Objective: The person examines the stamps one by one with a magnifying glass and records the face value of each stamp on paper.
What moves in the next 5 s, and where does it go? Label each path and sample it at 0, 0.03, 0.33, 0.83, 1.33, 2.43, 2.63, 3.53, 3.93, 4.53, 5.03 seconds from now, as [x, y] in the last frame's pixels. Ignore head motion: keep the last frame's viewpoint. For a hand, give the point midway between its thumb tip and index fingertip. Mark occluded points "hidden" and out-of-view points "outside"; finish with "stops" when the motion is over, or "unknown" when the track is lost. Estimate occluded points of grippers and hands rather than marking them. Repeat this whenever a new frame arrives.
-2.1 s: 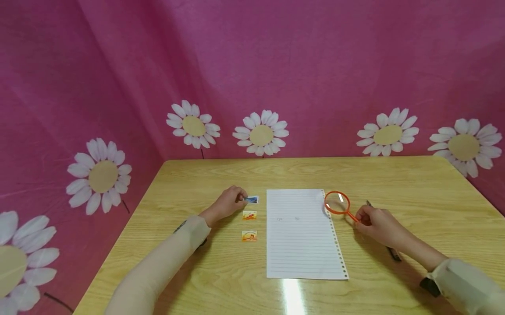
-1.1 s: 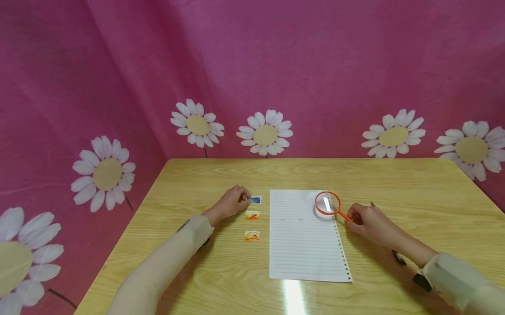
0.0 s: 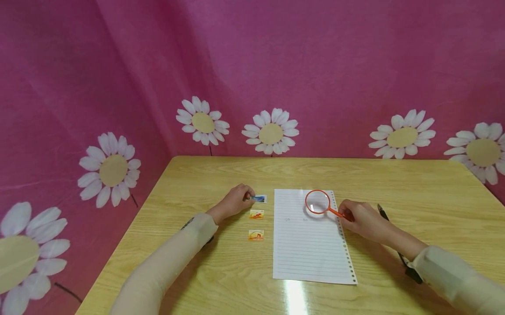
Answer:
orange magnifying glass: [322, 205] [321, 205] [316, 205] [309, 204] [301, 203] [284, 198] [282, 199] [276, 200] stops
right hand: [339, 215] [339, 215] [334, 213] [327, 212] [319, 209] [302, 203] [301, 203] [295, 204] stops

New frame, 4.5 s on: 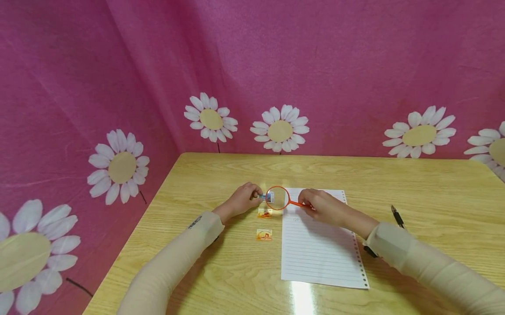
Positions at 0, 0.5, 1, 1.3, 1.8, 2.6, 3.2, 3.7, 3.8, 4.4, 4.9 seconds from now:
orange magnifying glass: [282, 199] [285, 200] [291, 200] [296, 201] [305, 202] [323, 205] [335, 207] [345, 208] [348, 209] [359, 211] [367, 211]
right hand: [303, 204] [305, 204] [311, 204] [316, 205] [328, 207] [346, 211] [358, 213] [368, 215] [371, 216] [381, 219] [388, 221]

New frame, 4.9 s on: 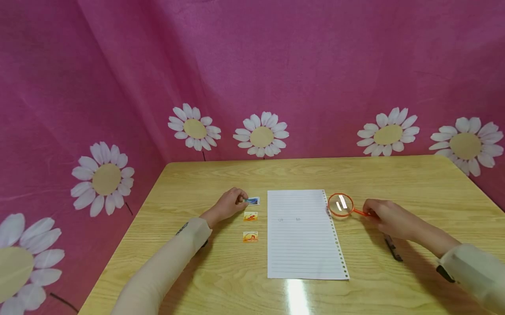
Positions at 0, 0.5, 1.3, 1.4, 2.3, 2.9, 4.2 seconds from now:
orange magnifying glass: [345, 207] [352, 208] [353, 210] [353, 210] [353, 214] stops
left hand: [251, 200] [251, 200] [251, 200] [251, 200] [251, 200] [251, 200] [260, 215]
right hand: [363, 214] [367, 217] [367, 219] [367, 220] [362, 231] [359, 233] [368, 210]

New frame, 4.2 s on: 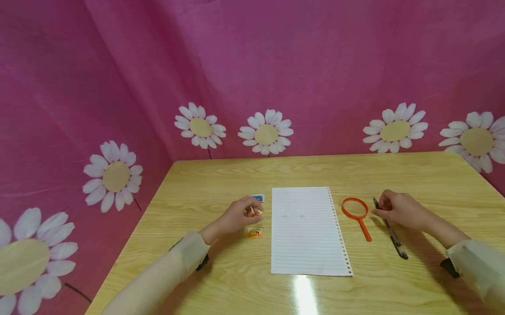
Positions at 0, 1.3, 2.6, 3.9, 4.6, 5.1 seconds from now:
black ballpoint pen: [390, 228] [392, 230] [388, 225] [377, 211] [358, 206] [345, 205]
left hand: [265, 212] [279, 258] stops
right hand: [374, 208] [375, 206] [382, 208] [345, 209] [333, 207] [323, 207]

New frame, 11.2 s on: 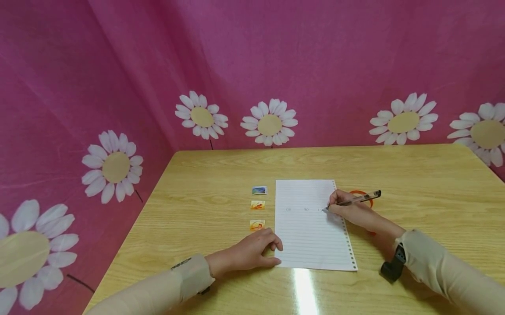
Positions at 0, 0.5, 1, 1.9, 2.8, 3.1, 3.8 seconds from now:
black ballpoint pen: [353, 200] [355, 201] [357, 203] [372, 205] [409, 208] [418, 208] [429, 209]
right hand: [330, 205] [328, 204] [329, 204] [341, 203] [371, 204] [380, 203] [388, 198]

